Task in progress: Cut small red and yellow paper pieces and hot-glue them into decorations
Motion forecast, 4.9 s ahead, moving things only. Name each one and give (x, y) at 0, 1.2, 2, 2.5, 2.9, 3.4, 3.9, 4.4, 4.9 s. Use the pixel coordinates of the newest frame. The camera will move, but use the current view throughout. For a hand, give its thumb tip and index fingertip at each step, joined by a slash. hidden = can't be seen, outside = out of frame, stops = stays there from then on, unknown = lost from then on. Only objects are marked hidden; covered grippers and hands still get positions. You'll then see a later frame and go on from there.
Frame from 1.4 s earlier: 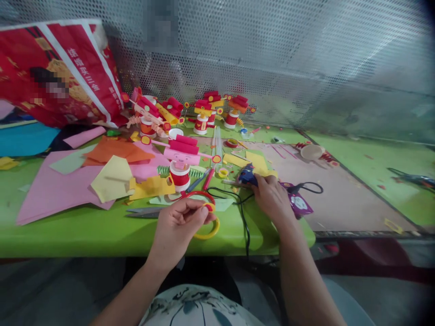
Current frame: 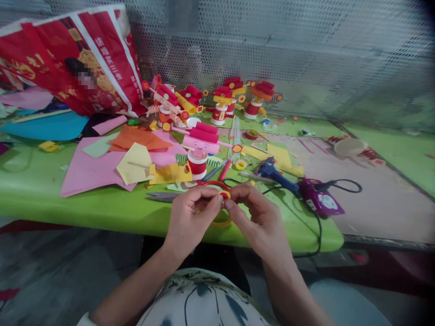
small red and yellow paper disc: (225, 195) (222, 201) (219, 200) (217, 201) (211, 206) (213, 210) (222, 222) (236, 240) (235, 232)
left hand: (224, 196)/(225, 199) (226, 203)/(223, 198) (221, 200)/(215, 201) (219, 204)/(214, 202) (216, 209)/(209, 208) (216, 212)/(209, 210) (225, 226)/(216, 221) (245, 249)/(229, 238) (241, 237)/(227, 231)
right hand: (227, 200)/(228, 203) (226, 203)/(230, 211) (225, 199)/(228, 209) (222, 201)/(224, 211) (217, 205)/(218, 214) (219, 209)/(221, 219) (229, 222)/(232, 234) (258, 239)/(252, 243) (281, 207)/(274, 205)

